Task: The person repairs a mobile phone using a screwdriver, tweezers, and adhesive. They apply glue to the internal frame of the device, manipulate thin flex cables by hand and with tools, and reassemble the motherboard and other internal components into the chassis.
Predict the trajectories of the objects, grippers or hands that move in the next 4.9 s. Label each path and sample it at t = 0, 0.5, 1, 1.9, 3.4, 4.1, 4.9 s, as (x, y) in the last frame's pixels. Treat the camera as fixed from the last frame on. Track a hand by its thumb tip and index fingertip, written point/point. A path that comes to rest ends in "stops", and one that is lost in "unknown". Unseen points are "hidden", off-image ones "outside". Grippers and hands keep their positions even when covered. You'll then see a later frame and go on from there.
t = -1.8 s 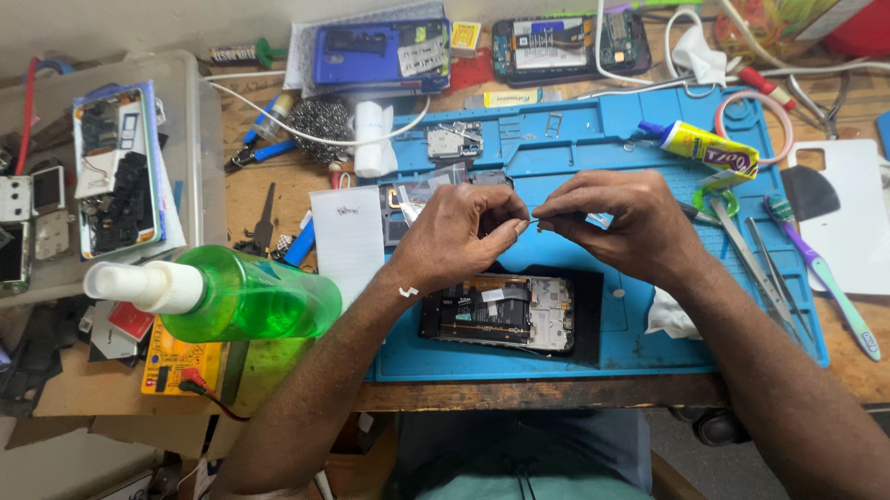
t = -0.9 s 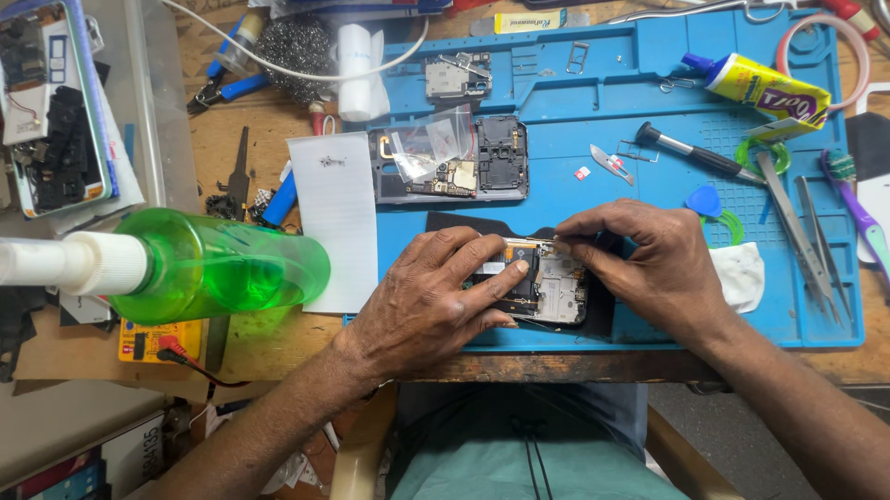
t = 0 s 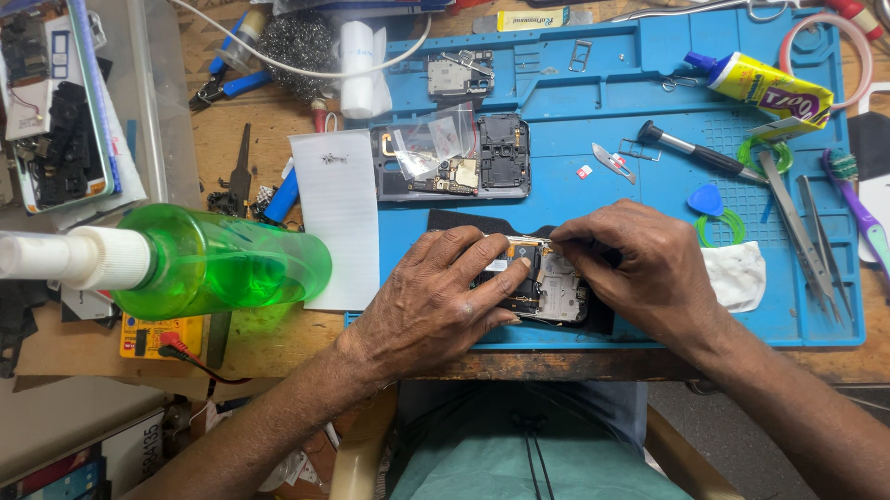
black and silver screwdriver: (701, 154) (701, 154) (701, 154) (701, 154) (700, 157) (822, 145) (647, 245)
right hand: (567, 251)/(560, 236) (564, 256)/(559, 241) (557, 251)/(547, 228) (551, 247)/(541, 221) (726, 193)/(719, 164) (751, 180)/(791, 136) (594, 261)/(624, 232)

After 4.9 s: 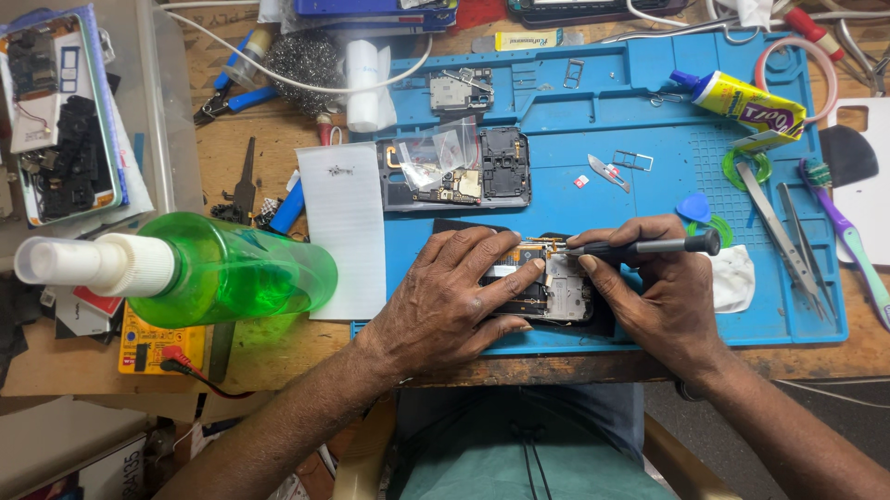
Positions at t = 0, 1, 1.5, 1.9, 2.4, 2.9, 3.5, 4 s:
black and silver screwdriver: (640, 247) (638, 249) (637, 254) (639, 253) (639, 255) (708, 209) (731, 192) (731, 192)
right hand: (590, 264)/(617, 236) (590, 261)/(615, 237) (585, 263)/(613, 241) (586, 265)/(615, 243) (587, 266)/(615, 245) (706, 254)/(731, 191) (565, 252)/(563, 227) (557, 253)/(567, 236)

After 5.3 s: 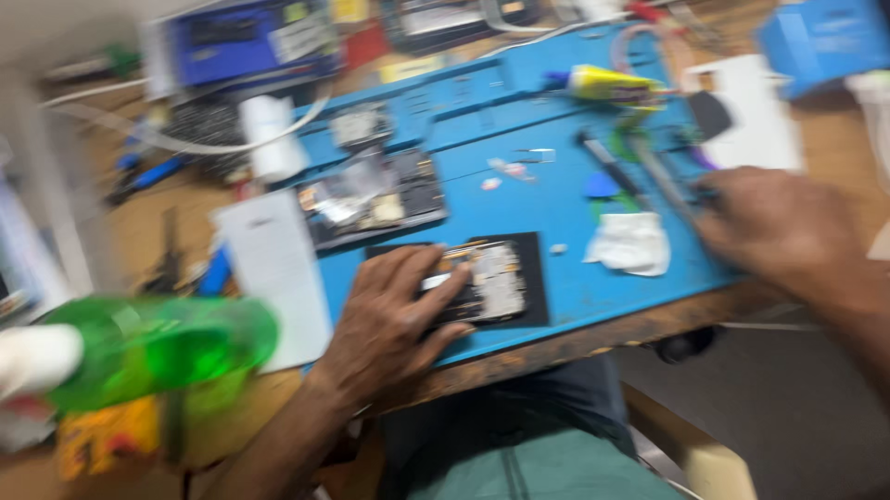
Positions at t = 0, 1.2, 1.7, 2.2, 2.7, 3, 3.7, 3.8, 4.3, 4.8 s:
right hand: (705, 221)/(709, 189) (515, 247)/(529, 227) (515, 252)/(530, 235) (519, 246)/(534, 229) (517, 246)/(531, 231) (517, 249)/(531, 231) (508, 252)/(523, 237) (512, 247)/(529, 231) (511, 253)/(526, 239) (509, 249)/(524, 236)

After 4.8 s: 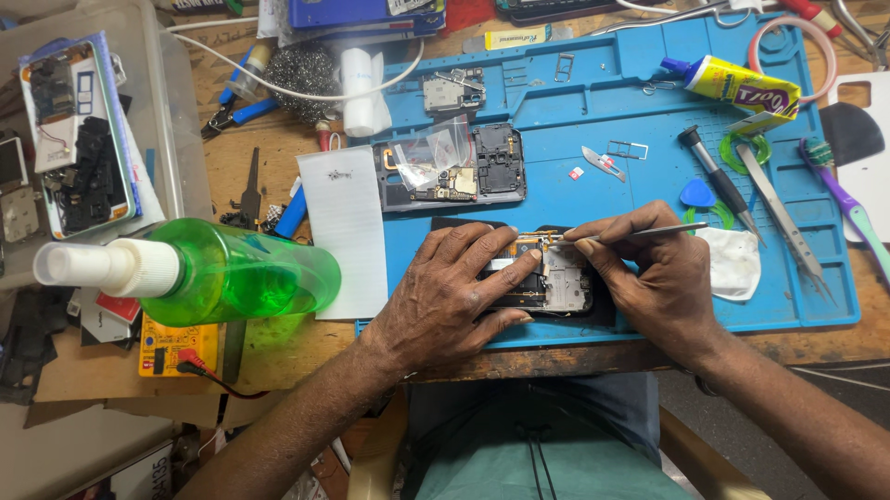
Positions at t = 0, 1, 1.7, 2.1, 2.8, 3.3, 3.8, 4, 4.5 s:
opened phone chassis: (512, 272) (508, 271) (508, 275) (509, 275) (508, 272) (539, 271) (525, 262) (527, 248) (520, 264)
thin metal tweezers: (633, 233) (672, 179) stops
yellow glue tube: (744, 87) (744, 87) (744, 87) (744, 87) (744, 87) (744, 87) (744, 87) (762, 68) (776, 53)
blue glue cap: (673, 64) (673, 64) (673, 64) (673, 64) (673, 64) (673, 64) (673, 64) (699, 35) (686, 46)
thin flex cable strip: (538, 235) (531, 234) (531, 239) (532, 234) (532, 234) (564, 274) (563, 263) hidden hidden
left hand: (525, 323)/(534, 258) (520, 327)/(532, 257) (519, 328)/(531, 261) (517, 248)/(520, 225) (501, 321)/(497, 231) (495, 290)/(503, 272) (511, 278)/(513, 256) (519, 239)/(521, 227) (505, 232)/(507, 210)
right hand: (588, 244)/(608, 233) (580, 283)/(568, 250) (573, 275)/(564, 242) (563, 247)/(562, 228) (581, 269)/(573, 226) (620, 277)/(618, 249) (775, 166)/(772, 136) (783, 103)/(792, 43) (795, 78)/(827, 39)

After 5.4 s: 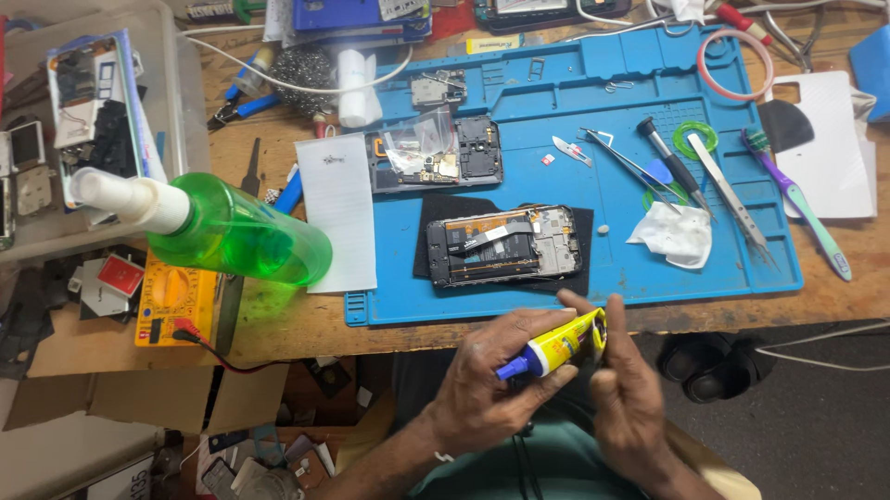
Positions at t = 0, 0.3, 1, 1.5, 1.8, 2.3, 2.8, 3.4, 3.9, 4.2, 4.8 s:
opened phone chassis: (502, 246) (502, 246) (502, 246) (510, 239) (507, 239) (508, 230) (479, 238) (477, 239) (480, 238) (482, 237) (488, 234)
yellow glue tube: (567, 342) (607, 351) (747, 254) (734, 259) (724, 252) (690, 251) (593, 229) (580, 232) (583, 228) (589, 228) (601, 221)
blue glue cap: (510, 369) (542, 351) (542, 121) stops
thin flex cable strip: hidden hidden hidden hidden hidden (536, 224) (521, 227) (519, 230) (520, 228) (524, 227) (529, 225)
left hand: (572, 378)/(575, 314) (551, 370)/(554, 340) (556, 127)/(550, 116) (484, 283)/(482, 195) (501, 290)/(471, 223) (496, 245)/(493, 222) stops
right hand: (595, 357)/(615, 297) (615, 371)/(622, 334) (728, 265)/(742, 248) (716, 274)/(731, 257) (709, 268)/(722, 250) (673, 262)/(696, 225) (582, 231)/(591, 198) (571, 232)/(578, 203) (573, 231)/(583, 199) (577, 230)/(587, 200) (592, 224)/(604, 194)

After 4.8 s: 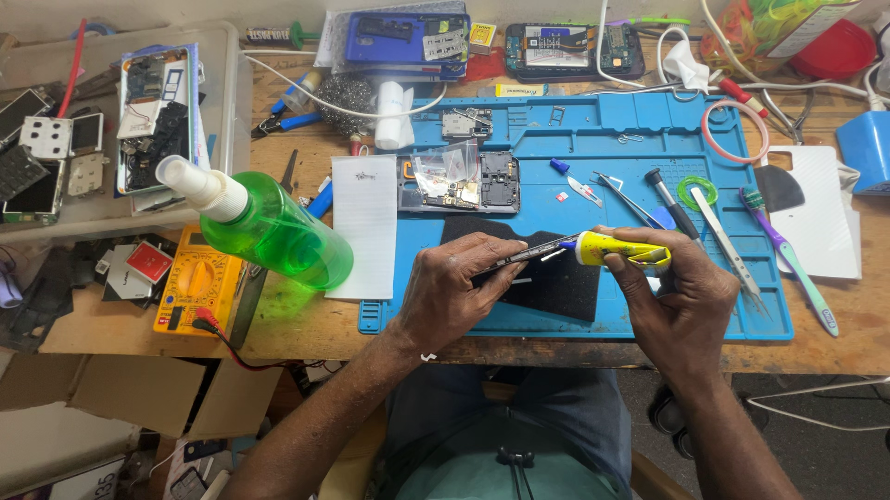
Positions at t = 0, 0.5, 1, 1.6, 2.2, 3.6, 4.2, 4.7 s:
opened phone chassis: (517, 257) (520, 256) (522, 257) (528, 254) (528, 254) (548, 259) (531, 269) (528, 274)
yellow glue tube: (620, 251) (631, 250) (635, 249) (658, 245) (658, 246) (718, 275) (719, 309) (502, 149)
thin flex cable strip: (552, 254) (554, 255) (556, 254) (556, 252) (557, 252) (568, 264) hidden hidden
left hand: (520, 269)/(523, 249) (520, 270)/(525, 249) (520, 270)/(524, 251) (519, 268)/(522, 250) (518, 268)/(524, 246) (529, 271)/(530, 252) (523, 244)/(524, 223) (523, 135)/(521, 119)
right hand: (610, 257)/(621, 231) (621, 255)/(631, 231) (627, 254)/(638, 232) (651, 247)/(659, 228) (649, 245)/(655, 235) (736, 296)/(713, 264) (783, 304)/(728, 277) (615, 173)/(611, 164)

